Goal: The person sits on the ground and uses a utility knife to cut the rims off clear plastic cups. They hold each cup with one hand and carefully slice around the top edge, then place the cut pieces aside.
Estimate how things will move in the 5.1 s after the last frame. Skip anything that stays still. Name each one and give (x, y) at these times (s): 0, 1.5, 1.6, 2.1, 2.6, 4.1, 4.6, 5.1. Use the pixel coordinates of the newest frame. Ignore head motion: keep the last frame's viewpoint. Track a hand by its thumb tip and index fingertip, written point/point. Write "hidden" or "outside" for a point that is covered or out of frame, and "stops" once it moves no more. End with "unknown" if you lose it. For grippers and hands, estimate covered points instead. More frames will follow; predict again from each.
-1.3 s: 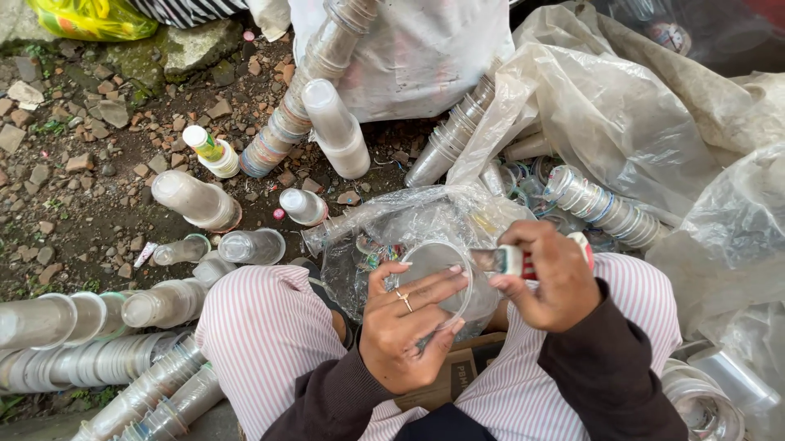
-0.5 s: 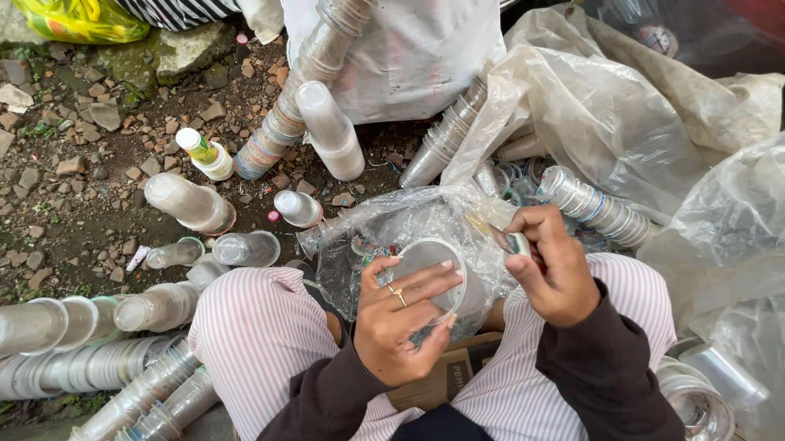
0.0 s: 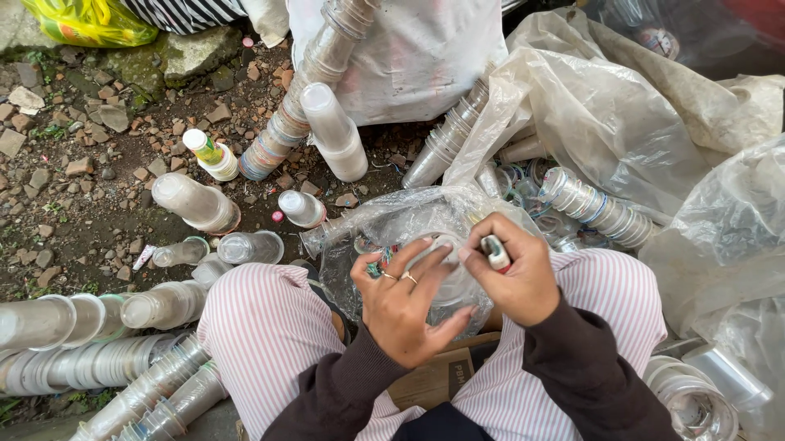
red, white and blue utility knife: (495, 251) (499, 251) (505, 257) (500, 288) (538, 246) (510, 237) (513, 212) (517, 228)
clear plastic cup: (439, 272) (426, 264) (417, 259) (420, 261) (421, 304) (417, 251) (440, 220) (184, 350)
left hand: (471, 303)/(456, 268) (442, 291)/(446, 311) (430, 287)/(439, 303) (434, 297)/(437, 309) (430, 336)/(446, 356) (428, 285)/(434, 297) (391, 225)/(346, 182) (180, 362)/(132, 362)
right hand: (466, 259)/(472, 255) (481, 262)/(497, 238) (488, 270)/(498, 247) (464, 311)/(477, 271) (506, 244)/(528, 235) (482, 223)/(487, 229) (480, 202)/(488, 184) (509, 171)/(514, 178)

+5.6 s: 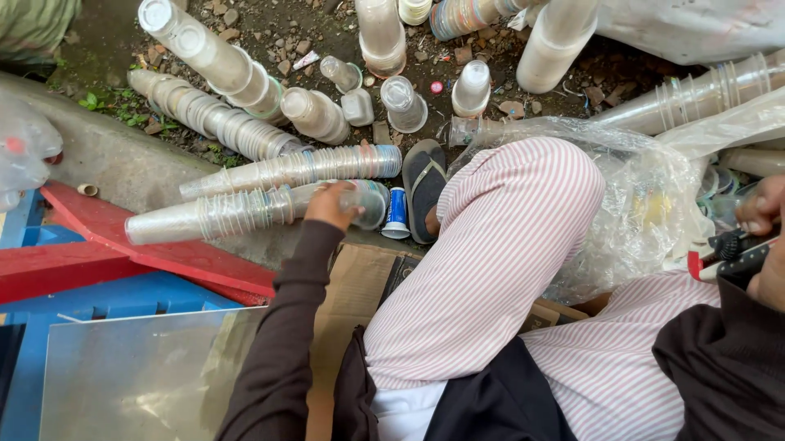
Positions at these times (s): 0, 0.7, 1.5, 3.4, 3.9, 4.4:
red, white and blue utility knife: (734, 257) (749, 256) (772, 222) outside outside outside
long stack of clear cups: (245, 212) (242, 182) (276, 173) hidden hidden hidden
left hand: (357, 212)/(351, 187) (338, 204)/(345, 186) (363, 225)/(363, 199) unknown
right hand: (782, 189)/(768, 208) (760, 191)/(765, 189) (718, 187)/(738, 185) outside outside outside

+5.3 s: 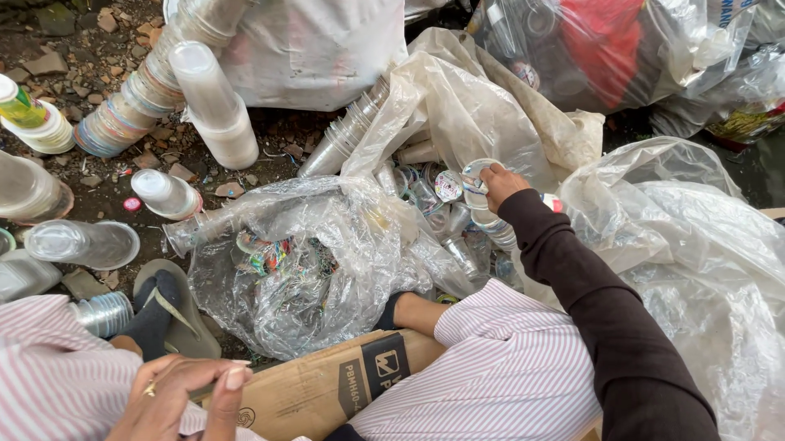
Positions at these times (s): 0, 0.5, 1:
red, white and blue utility knife: (548, 205) (484, 197) hidden
short stack of cups with printed rims: (488, 208) (464, 246) (450, 250)
left hand: (241, 376)/(229, 374) (225, 367)/(218, 369) (393, 336)/(385, 315)
right hand: (496, 192)/(487, 180) (477, 212)/(464, 203) (481, 266)/(468, 231)

